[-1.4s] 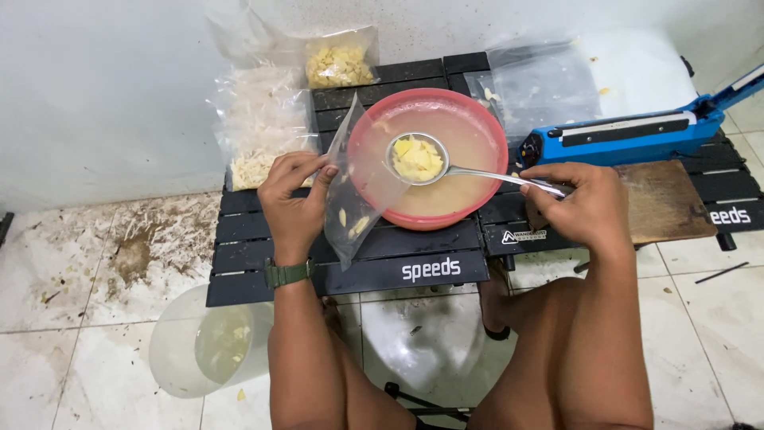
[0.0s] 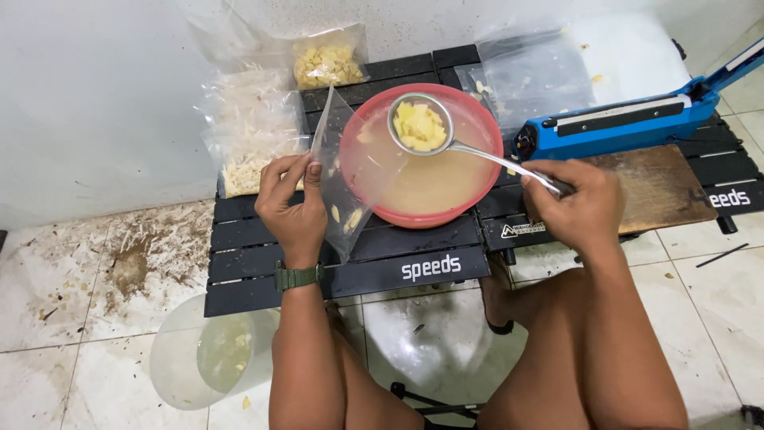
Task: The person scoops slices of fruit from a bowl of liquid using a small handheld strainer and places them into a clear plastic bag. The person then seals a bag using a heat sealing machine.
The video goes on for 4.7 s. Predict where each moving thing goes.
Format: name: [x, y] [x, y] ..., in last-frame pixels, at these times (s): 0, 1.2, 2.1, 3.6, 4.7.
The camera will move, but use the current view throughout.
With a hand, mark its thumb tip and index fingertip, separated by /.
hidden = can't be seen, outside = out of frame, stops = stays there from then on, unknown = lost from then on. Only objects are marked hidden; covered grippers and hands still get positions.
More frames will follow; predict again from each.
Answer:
left hand: [310, 161]/[311, 150] [322, 159]/[323, 148] stops
right hand: [531, 180]/[526, 165] [518, 198]/[516, 190] [524, 194]/[522, 184] stops

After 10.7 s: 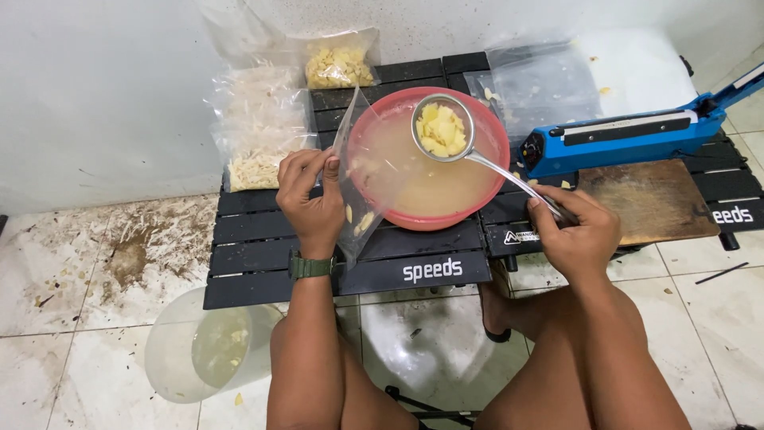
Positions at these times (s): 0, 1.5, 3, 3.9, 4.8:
small metal strainer with long handle: [469, 153] [474, 150] [469, 152] [471, 155] [437, 132]
clear plastic bag: [368, 177] [370, 176] [368, 176] [368, 177] [353, 184]
right hand: [535, 198]/[537, 187] [539, 197]/[540, 186] [537, 197]/[537, 187] [536, 201]/[538, 188] [556, 139]/[553, 126]

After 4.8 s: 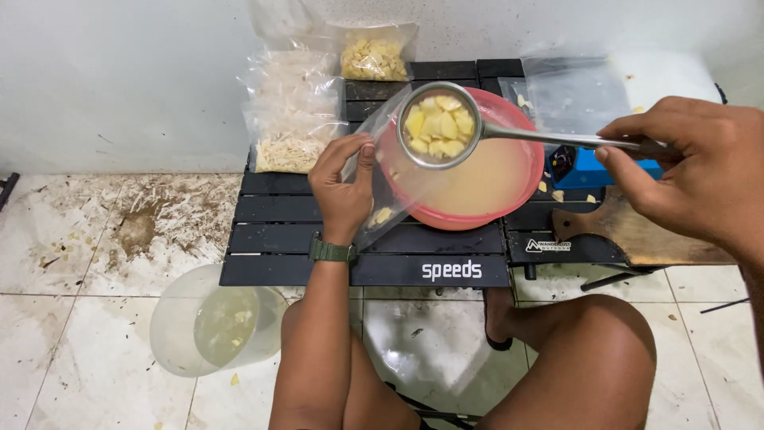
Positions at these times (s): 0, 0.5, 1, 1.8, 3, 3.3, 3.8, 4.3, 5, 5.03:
small metal strainer with long handle: [482, 130] [446, 181] [442, 160] [395, 169] [400, 172] [403, 180] [410, 182] [430, 170] [532, 135] [533, 137]
clear plastic bag: [392, 173] [391, 187] [388, 181] [364, 175] [373, 180] [378, 181] [377, 183] [375, 181] [385, 180] [384, 180]
left hand: [370, 146]/[373, 140] [387, 157]/[393, 152] [369, 151]/[378, 141] [361, 159]/[377, 150] [366, 154]/[377, 143] [371, 156]/[382, 145] [366, 153]/[379, 141] [367, 153]/[380, 141] stops
right hand: [606, 148]/[604, 135] [560, 171]/[555, 159] [549, 156]/[557, 147] [490, 150]/[491, 151] [501, 182]/[476, 172] [500, 188]/[474, 181] [504, 193]/[480, 186] [544, 186]/[518, 182] [630, 186]/[622, 172] [631, 187]/[622, 173]

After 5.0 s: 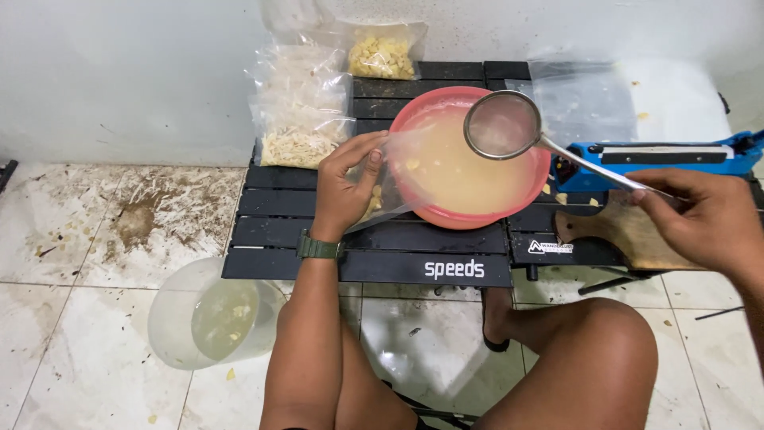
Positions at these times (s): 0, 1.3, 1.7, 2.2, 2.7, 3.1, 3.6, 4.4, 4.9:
small metal strainer with long handle: [541, 139] [492, 180] [481, 185] [484, 173] [484, 170] [494, 167] [493, 162] stops
left hand: [380, 154]/[389, 139] [362, 153]/[362, 146] [365, 148]/[366, 144] [375, 154]/[378, 139] [371, 154]/[376, 141] [374, 153]/[378, 140] [375, 156]/[377, 137] [360, 148]/[372, 125] [363, 146]/[377, 127]
right hand: [637, 191]/[629, 177] [570, 195]/[562, 183] [551, 202]/[548, 187] [564, 197]/[557, 186] [564, 197]/[556, 184] [576, 194]/[570, 181] [576, 193]/[570, 182] [557, 218]/[557, 206] [557, 216]/[556, 204]

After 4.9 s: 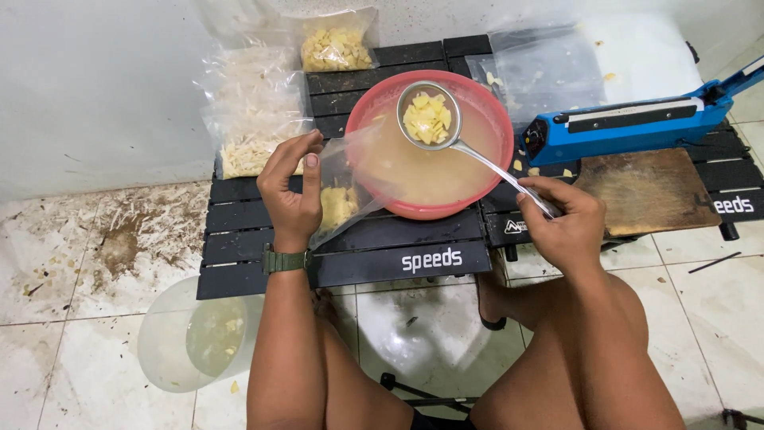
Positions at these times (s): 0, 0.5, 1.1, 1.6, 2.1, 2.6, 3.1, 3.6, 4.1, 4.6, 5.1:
small metal strainer with long handle: [456, 143] [460, 141] [457, 142] [457, 147] [463, 130] [457, 140] stops
clear plastic bag: [345, 182] [346, 182] [347, 183] [347, 183] [348, 182] [348, 180] [344, 184] [321, 156] [359, 165] [356, 163] [365, 169]
left hand: [307, 152]/[319, 130] [319, 157]/[317, 134] [323, 154]/[329, 148] [324, 153]/[330, 148] [322, 152]/[330, 148] [352, 169]/[350, 151] [366, 221]/[359, 214] [350, 188]/[349, 200] [377, 200]/[363, 201] [329, 152]/[334, 149] [338, 159]/[348, 155]

